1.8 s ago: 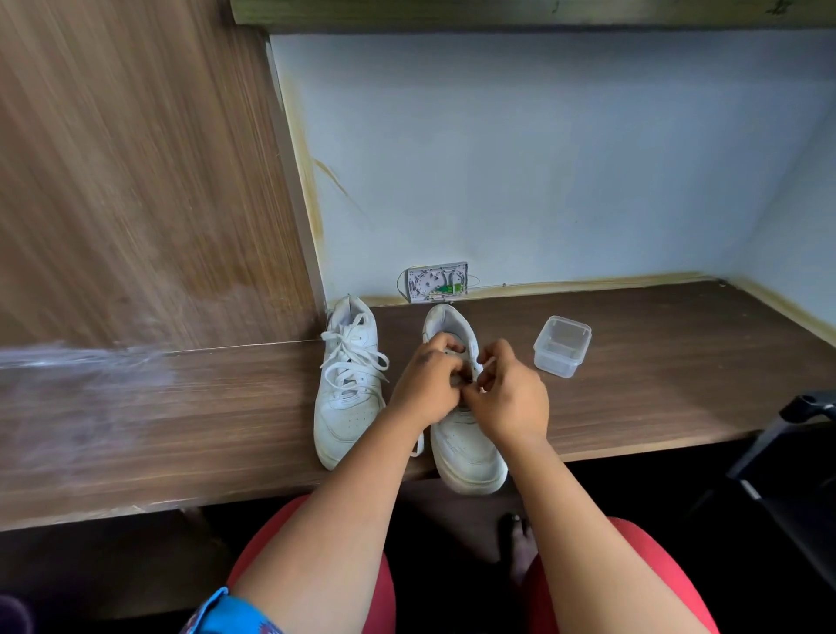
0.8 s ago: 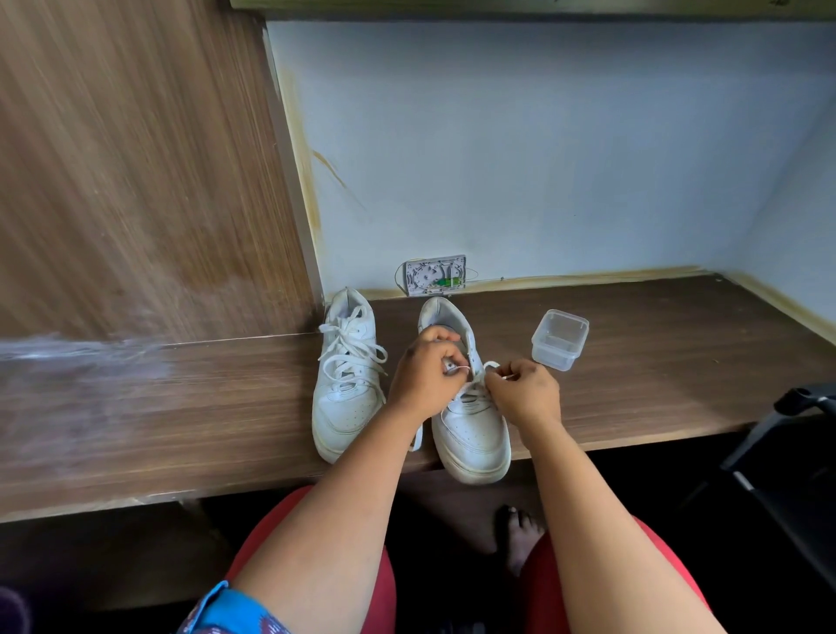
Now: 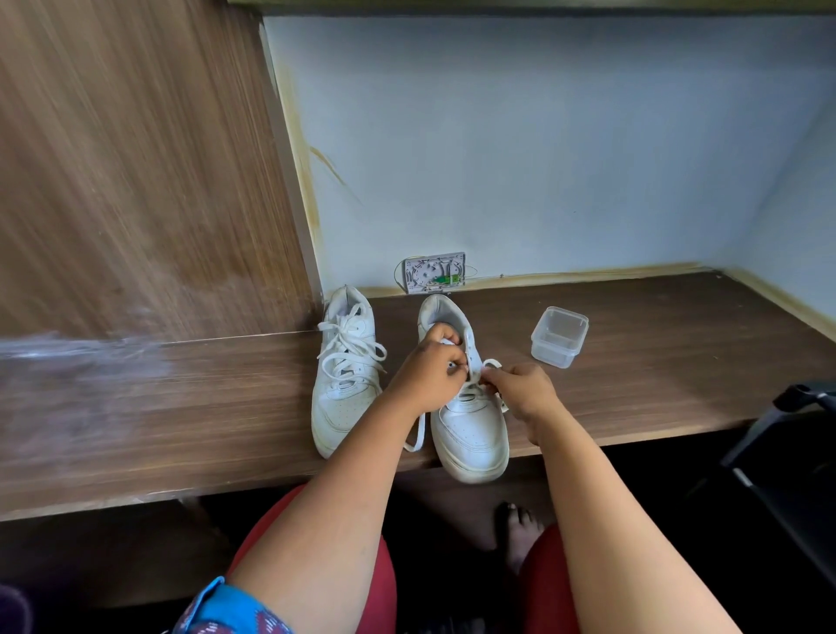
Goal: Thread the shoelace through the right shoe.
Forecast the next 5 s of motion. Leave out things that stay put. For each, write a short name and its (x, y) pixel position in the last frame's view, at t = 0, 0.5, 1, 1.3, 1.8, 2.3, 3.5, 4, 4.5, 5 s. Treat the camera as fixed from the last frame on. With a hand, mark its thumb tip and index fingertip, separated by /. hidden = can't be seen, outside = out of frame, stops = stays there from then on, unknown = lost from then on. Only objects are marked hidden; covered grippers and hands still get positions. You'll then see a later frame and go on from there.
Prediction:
white shoelace: (475, 384) (464, 389) (474, 382) (468, 381) (462, 382) (490, 379) (502, 381) (444, 369) (443, 386) (446, 381)
left hand: (464, 366)/(462, 367) (460, 360)/(460, 362) (466, 371)/(471, 362) (452, 356)/(456, 358) (463, 354)/(455, 353) (483, 371)/(490, 353) (508, 380)/(508, 378) (348, 361)/(353, 377) (444, 354)/(444, 336) (433, 373)/(431, 384)
right hand: (484, 369)/(486, 389) (474, 377)/(483, 379) (495, 360)/(494, 356) (485, 371)/(481, 366) (460, 388)/(478, 368) (507, 328)/(504, 363) (513, 346)/(512, 382) (519, 358)/(518, 358) (460, 344)/(450, 343) (459, 368)/(474, 385)

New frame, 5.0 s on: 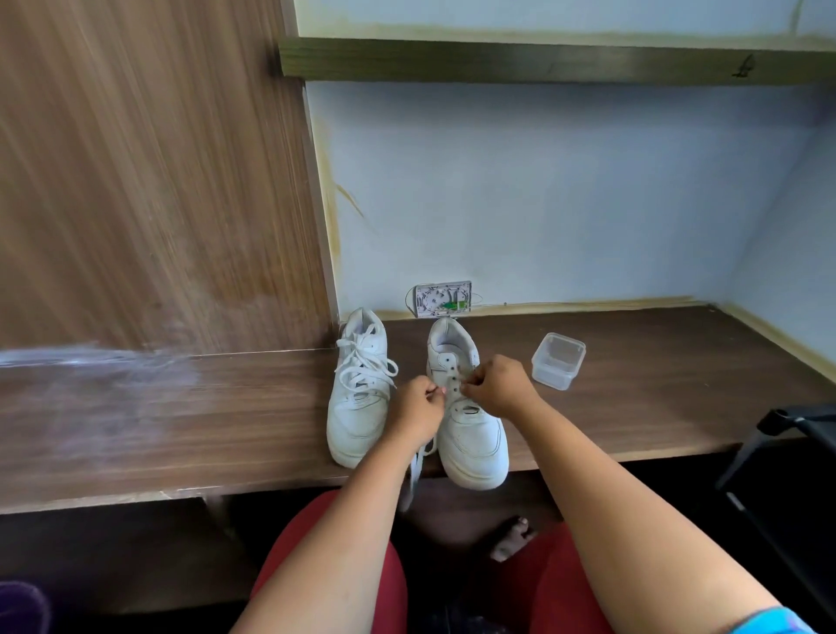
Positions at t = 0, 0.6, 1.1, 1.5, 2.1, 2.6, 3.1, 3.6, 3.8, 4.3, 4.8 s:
left hand: (440, 387)/(439, 398) (443, 384)/(444, 387) (450, 379)/(444, 395) (444, 387)/(447, 402) (448, 387)/(453, 400) (447, 392)/(454, 404) (451, 390)/(456, 403) (450, 392)/(455, 405) (451, 391)/(457, 406) (443, 382)/(455, 383) (429, 379)/(435, 382)
right hand: (464, 383)/(478, 399) (467, 386)/(464, 388) (461, 386)/(463, 394) (500, 360)/(492, 370) (470, 385)/(471, 381) (514, 369)/(511, 371) (470, 389)/(470, 384) (509, 361)/(501, 367) (463, 378)/(479, 384) (480, 370)/(481, 382) (471, 364)/(477, 375)

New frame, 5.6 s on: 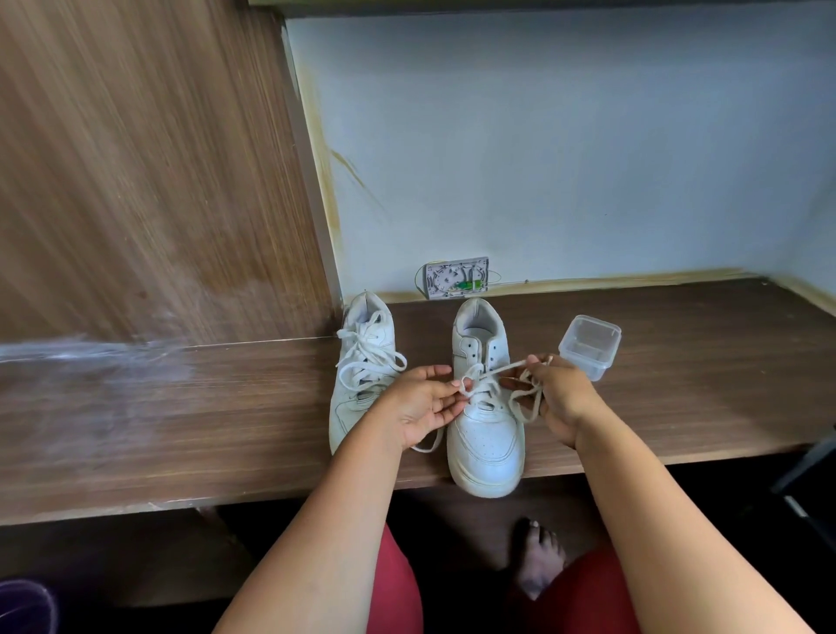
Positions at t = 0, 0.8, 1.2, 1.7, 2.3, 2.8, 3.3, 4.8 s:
left hand: (462, 390)/(456, 369) (471, 369)/(471, 374) (476, 387)/(470, 381) (469, 382)/(457, 373) (447, 370)/(449, 378) (446, 362)/(446, 372) (465, 343)/(463, 325) (484, 362)/(466, 369)
right hand: (528, 359)/(517, 364) (497, 369)/(500, 371) (523, 352)/(528, 351) (486, 366)/(497, 366) (513, 351)/(520, 366) (509, 355)/(515, 362) (501, 351)/(491, 333) (483, 380)/(479, 379)

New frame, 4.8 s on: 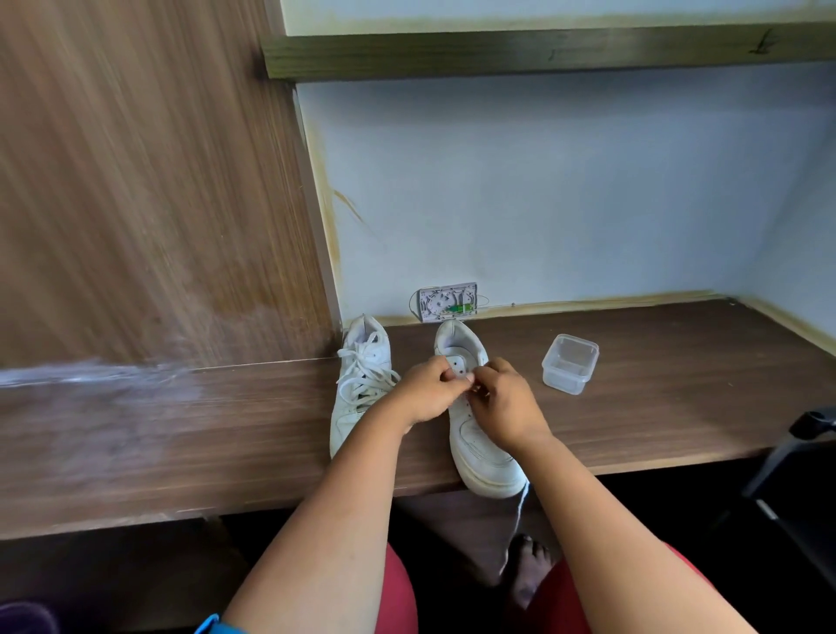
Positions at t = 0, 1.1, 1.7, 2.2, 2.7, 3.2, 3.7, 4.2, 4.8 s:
white shoelace: (469, 384) (477, 376) (474, 397) (482, 399) (488, 393) (472, 394) (459, 387) (465, 394) (465, 395)
left hand: (471, 375)/(456, 382) (428, 348)/(433, 367) (454, 369)/(457, 386) (466, 379)/(469, 391) (477, 362)/(452, 374) (465, 366)/(453, 379) (404, 383)/(410, 385) (452, 383)/(445, 393) (451, 375)/(445, 382)
right hand: (471, 392)/(467, 391) (527, 339)/(519, 358) (476, 362)/(473, 376) (485, 365)/(484, 360) (495, 370)/(494, 373) (473, 380)/(469, 382) (466, 380)/(467, 385) stops

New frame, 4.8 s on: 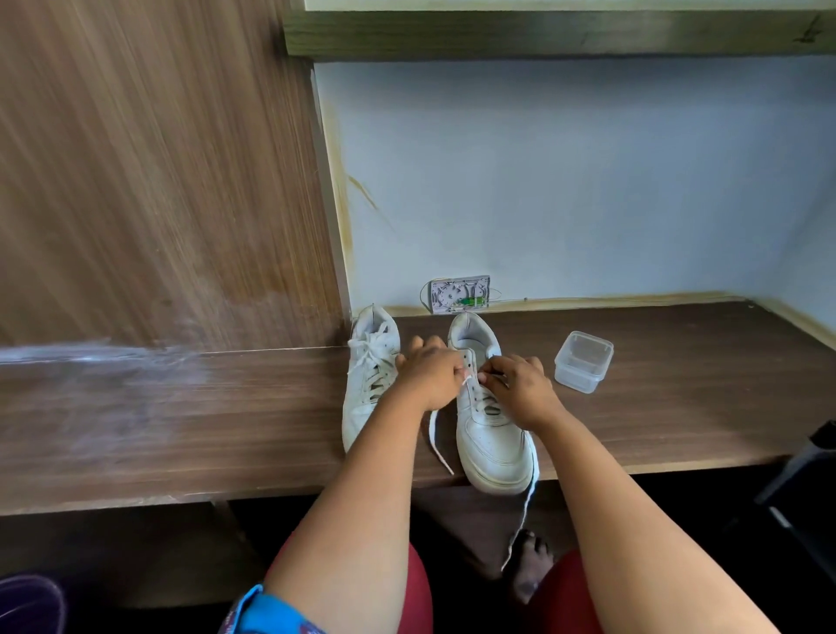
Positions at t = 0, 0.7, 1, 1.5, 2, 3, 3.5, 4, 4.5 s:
white shoelace: (477, 390) (472, 378) (472, 380) (469, 380) (481, 393) (505, 377) (473, 370) (487, 394) (467, 388)
left hand: (463, 369)/(457, 376) (425, 360)/(418, 357) (453, 361)/(438, 361) (435, 364)/(432, 369) (465, 369)/(462, 376) (494, 360)/(495, 380) (425, 324)/(431, 335) (498, 352)/(495, 359) (468, 345)/(461, 318)
right hand: (479, 372)/(480, 378) (481, 372)/(484, 377) (480, 371)/(483, 375) (478, 374)/(479, 375) (512, 379)/(488, 376) (525, 358)/(525, 350) (523, 355)/(522, 324) (489, 369)/(493, 343) (498, 382)/(481, 378)

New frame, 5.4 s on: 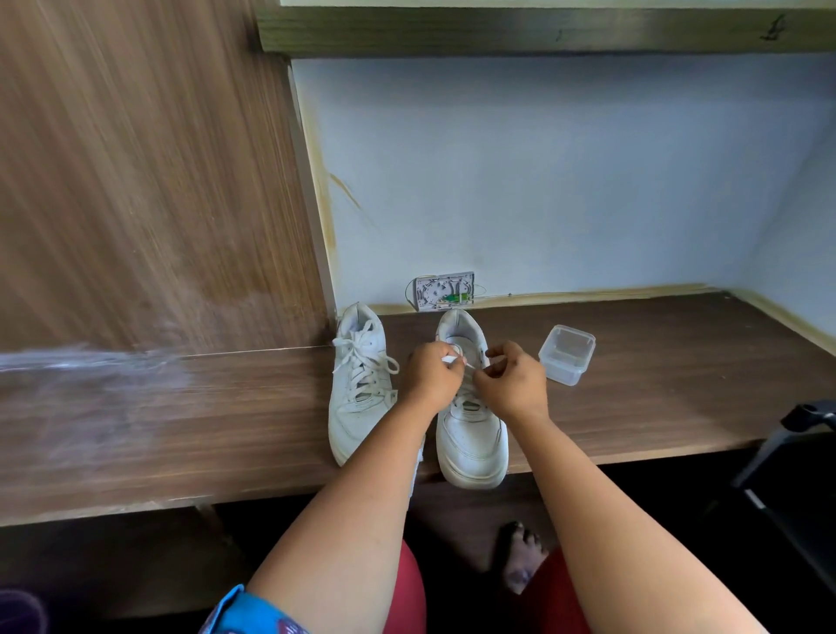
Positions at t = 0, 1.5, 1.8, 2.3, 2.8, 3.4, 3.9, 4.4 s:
white shoelace: (468, 383) (482, 377) (488, 377) (489, 374) (472, 381) (468, 385) (469, 381) (475, 362)
left hand: (461, 355)/(457, 355) (474, 372)/(459, 386) (474, 372)/(465, 382) (473, 371)/(466, 374) (447, 367)/(439, 382) (448, 374)/(444, 380) (438, 374)/(418, 387) (472, 342)/(467, 339)
right hand: (480, 372)/(488, 357) (502, 359)/(511, 369) (528, 336)/(527, 345) (561, 342)/(555, 345) (527, 356)/(529, 363) (489, 370)/(495, 377) (507, 356)/(536, 378) (507, 332)/(501, 355)

